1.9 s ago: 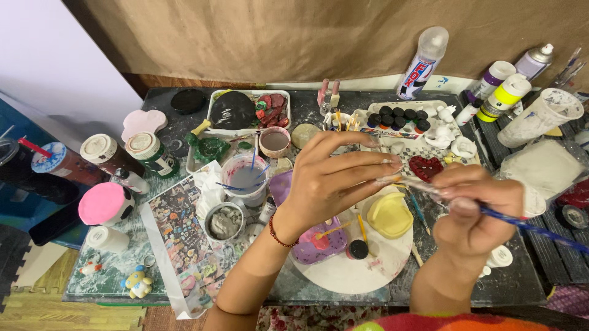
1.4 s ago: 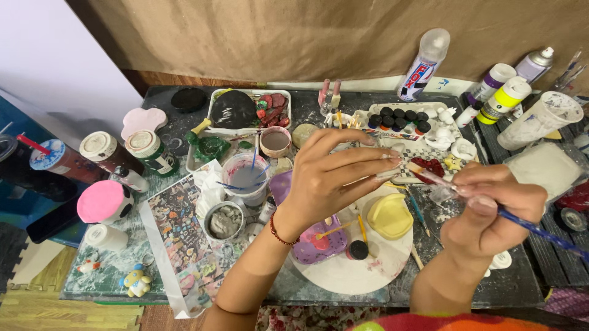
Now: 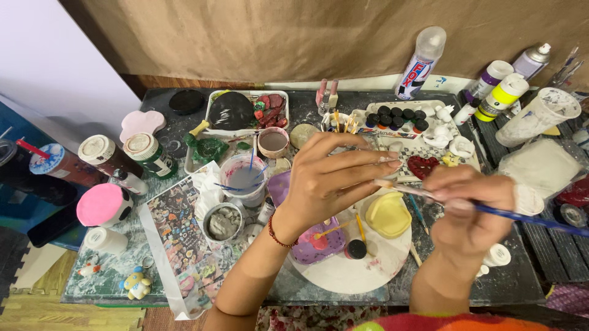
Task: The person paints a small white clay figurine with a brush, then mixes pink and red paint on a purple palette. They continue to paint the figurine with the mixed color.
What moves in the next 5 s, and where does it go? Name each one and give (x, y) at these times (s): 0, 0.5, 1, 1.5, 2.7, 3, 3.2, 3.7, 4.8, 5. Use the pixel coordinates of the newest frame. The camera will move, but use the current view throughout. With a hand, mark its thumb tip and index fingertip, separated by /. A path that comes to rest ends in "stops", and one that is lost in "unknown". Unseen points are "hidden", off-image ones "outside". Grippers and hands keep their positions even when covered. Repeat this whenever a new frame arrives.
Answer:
blue-handled paintbrush: (486, 209) (476, 209) (485, 200) (449, 182) (450, 178) (450, 180) (449, 182) (451, 178) (491, 191) (491, 190)
small white clay figurine: (387, 174) (385, 173) (372, 171) (377, 167) (378, 175) (377, 175) (378, 174) (384, 163) (382, 155) (382, 156)
left hand: (380, 180)/(392, 165) (377, 180)/(390, 162) (376, 185)/(383, 162) (378, 178)/(383, 159) (385, 192)/(384, 158) (384, 187)/(387, 164) (382, 185)/(385, 166) (379, 167)/(385, 153) (373, 163)/(381, 138) (375, 165)/(384, 143)
right hand: (464, 198)/(464, 188) (455, 200)/(453, 187) (457, 178)/(463, 176) (392, 173)/(433, 176) (394, 175)/(433, 180) (394, 176)/(431, 183) (393, 178)/(430, 185) (397, 161)/(433, 175) (499, 188)/(486, 177) (495, 188)/(486, 176)

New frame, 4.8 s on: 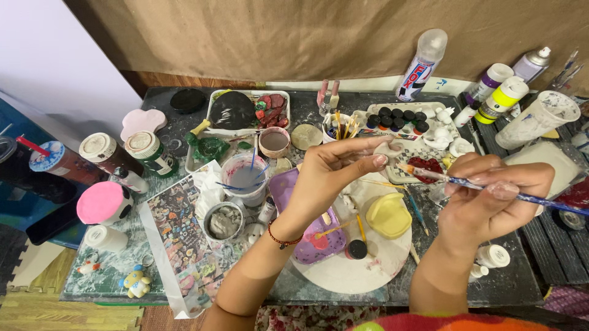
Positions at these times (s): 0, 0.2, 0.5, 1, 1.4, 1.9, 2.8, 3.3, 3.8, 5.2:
blue-handled paintbrush: (497, 191) (496, 191) (501, 190) (496, 185) (495, 188) (495, 188) (437, 217) (420, 212) (428, 216) (421, 209)
small white clay figurine: (387, 154) (386, 155) (386, 153) (388, 153) (385, 155) (383, 152) (366, 138) (369, 130) stops
left hand: (377, 162)/(385, 137) (379, 164)/(388, 141) (379, 164)/(384, 136) (383, 163)/(388, 138) (382, 165)/(384, 131) (377, 159)/(381, 136) (357, 140)/(368, 120) (355, 140)/(367, 118) (356, 139)/(366, 118) (347, 134)/(365, 115)
right hand: (506, 188)/(491, 177) (502, 188)/(491, 176) (502, 187)/(487, 176) (497, 181)/(484, 174) (494, 188)/(481, 175) (492, 185)/(481, 174) (408, 184)/(420, 178) (392, 179)/(404, 173) (402, 181)/(413, 177) (393, 172)/(409, 170)

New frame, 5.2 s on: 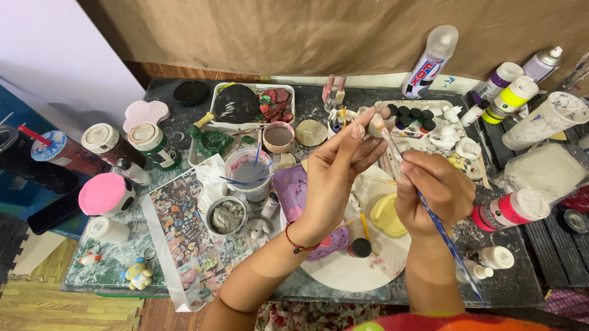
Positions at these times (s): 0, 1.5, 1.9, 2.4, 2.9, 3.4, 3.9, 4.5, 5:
blue-handled paintbrush: (428, 210) (491, 218) (481, 202) (453, 217) (454, 218) (460, 213) (457, 223) (437, 215) (431, 221)
small white clay figurine: (378, 126) (360, 128) (357, 140) (357, 139) (359, 143) (360, 143) stops
left hand: (354, 132)/(372, 112) (341, 127)/(361, 115) (320, 122)/(357, 100) (324, 129)/(351, 92) (330, 130)/(356, 97) stops
right hand: (400, 172)/(416, 170) (464, 186)/(457, 179) (452, 179)/(453, 170) (420, 173)/(428, 177) (419, 171)/(422, 178) (416, 164)/(424, 172) (409, 174)/(416, 178) (404, 172)/(412, 180) (392, 175)/(399, 186)

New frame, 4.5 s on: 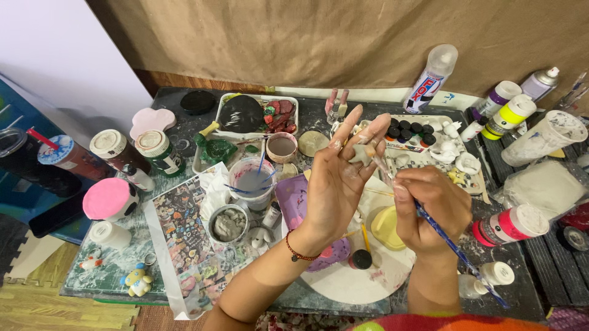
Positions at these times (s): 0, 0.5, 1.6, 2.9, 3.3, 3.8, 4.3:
blue-handled paintbrush: (434, 224) (429, 230) (441, 236) (414, 228) (440, 238) (475, 206) (479, 204)
left hand: (336, 145)/(359, 110) (333, 144)/(360, 112) (336, 146)/(362, 113) (333, 147)/(356, 112) (337, 149)/(353, 108) (343, 151)/(367, 113) (347, 152)/(372, 114)
right hand: (402, 182)/(410, 190) (391, 185)/(397, 196) (400, 185)/(404, 196) (384, 190)/(393, 194) (395, 200)/(396, 198) (455, 182)/(436, 183) (455, 179)/(440, 180)

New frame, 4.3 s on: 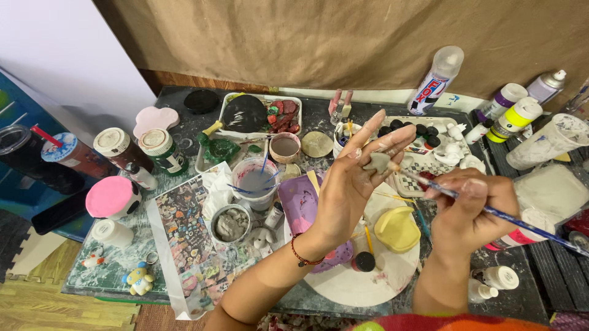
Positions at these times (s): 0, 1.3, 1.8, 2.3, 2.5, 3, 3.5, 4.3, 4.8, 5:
blue-handled paintbrush: (491, 211) (489, 218) (484, 223) (442, 179) (440, 181) (470, 190) (462, 201) (474, 192) (480, 198) (478, 198)
small white clay figurine: (377, 163) (379, 165) (378, 162) (383, 170) (386, 173) (401, 182) (401, 188) (401, 176) (409, 178) (408, 183)
left hand: (357, 154)/(382, 115) (359, 153)/(381, 116) (362, 154)/(386, 121) (357, 155)/(383, 121) (361, 155)/(388, 121) (389, 185)/(397, 171) (395, 198)/(400, 184) (391, 180)/(399, 168) (397, 187)/(396, 172) (386, 189)/(392, 163)
right hand: (467, 184)/(451, 185) (471, 194)/(456, 193) (456, 191)/(445, 187) (386, 184)/(426, 176) (385, 187)/(426, 182) (392, 190)/(448, 192) (388, 197)/(440, 203) (395, 197)/(454, 191) (422, 179)/(459, 192) (422, 182)/(458, 189)

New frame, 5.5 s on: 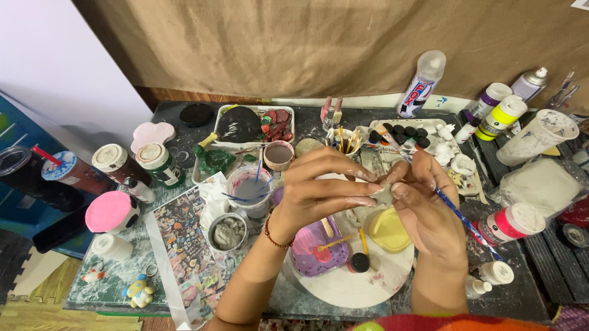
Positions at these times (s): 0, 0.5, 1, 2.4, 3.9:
blue-handled paintbrush: (439, 193) (434, 199) (437, 202) (453, 173) (393, 173)
small white clay figurine: (386, 194) (380, 203) (380, 207) (373, 158) (329, 164)
left hand: (369, 208)/(371, 188) (371, 210)/(365, 199) (376, 218)/(368, 197) (364, 161)/(373, 156) (320, 173)/(325, 158)
right hand: (397, 190)/(417, 184) (394, 199)/(417, 193) (396, 200)/(419, 197) (393, 179)/(440, 170) (365, 160)/(380, 171)

